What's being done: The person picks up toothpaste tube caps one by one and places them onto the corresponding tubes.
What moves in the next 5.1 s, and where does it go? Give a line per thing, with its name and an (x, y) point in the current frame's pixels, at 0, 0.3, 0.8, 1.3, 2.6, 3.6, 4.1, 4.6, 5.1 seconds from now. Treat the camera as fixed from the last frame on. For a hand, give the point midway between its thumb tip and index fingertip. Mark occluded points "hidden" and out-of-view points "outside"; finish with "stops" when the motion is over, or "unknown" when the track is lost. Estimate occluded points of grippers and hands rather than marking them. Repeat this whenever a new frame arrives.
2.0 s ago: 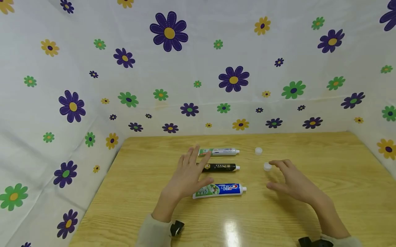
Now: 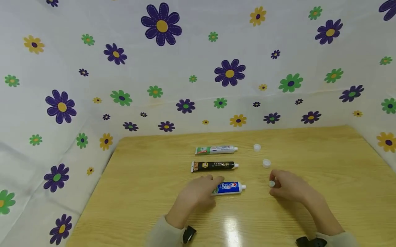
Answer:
blue and green Crest toothpaste tube: (220, 188) (220, 188) (220, 187) (220, 187) (218, 181) (218, 175) (218, 174) (217, 172) (215, 170)
small white toothpaste cap: (272, 184) (271, 184) (271, 182) (272, 182) (271, 173) (269, 170) (268, 169) stops
left hand: (209, 186) (211, 186) (211, 184) (213, 184) (212, 178) (214, 171) (214, 169) (213, 168) (211, 167)
right hand: (257, 184) (258, 184) (257, 182) (257, 181) (257, 172) (255, 167) (254, 167) (252, 166) (253, 163)

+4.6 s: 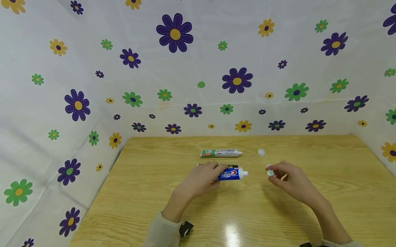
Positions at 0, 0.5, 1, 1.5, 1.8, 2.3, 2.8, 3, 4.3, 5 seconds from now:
blue and green Crest toothpaste tube: (221, 175) (219, 174) (218, 173) (221, 162) (222, 160) (223, 163) (226, 165) stops
small white toothpaste cap: (270, 173) (271, 172) (269, 171) (268, 163) (268, 160) (266, 163) (262, 165) (261, 166) stops
left hand: (217, 171) (216, 170) (215, 169) (219, 158) (220, 157) (221, 159) (224, 161) stops
right hand: (256, 171) (257, 168) (257, 170) (257, 163) (257, 160) (254, 162) (251, 165) (250, 165) stops

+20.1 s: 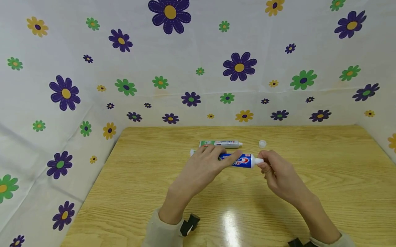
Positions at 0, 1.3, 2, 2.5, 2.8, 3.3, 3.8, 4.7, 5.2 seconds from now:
blue and green Crest toothpaste tube: (225, 159) (224, 161) (225, 165) (225, 167) (228, 167) (239, 158) (238, 158) (234, 175) (231, 181)
small white toothpaste cap: (260, 161) (259, 160) (260, 161) (260, 162) (262, 159) (277, 153) (276, 155) (264, 174) (262, 181)
left hand: (224, 156) (224, 157) (223, 166) (221, 166) (219, 166) (211, 159) (210, 160) (205, 173) (204, 179)
right hand: (249, 161) (249, 158) (251, 157) (252, 158) (253, 156) (266, 150) (265, 152) (254, 170) (251, 178)

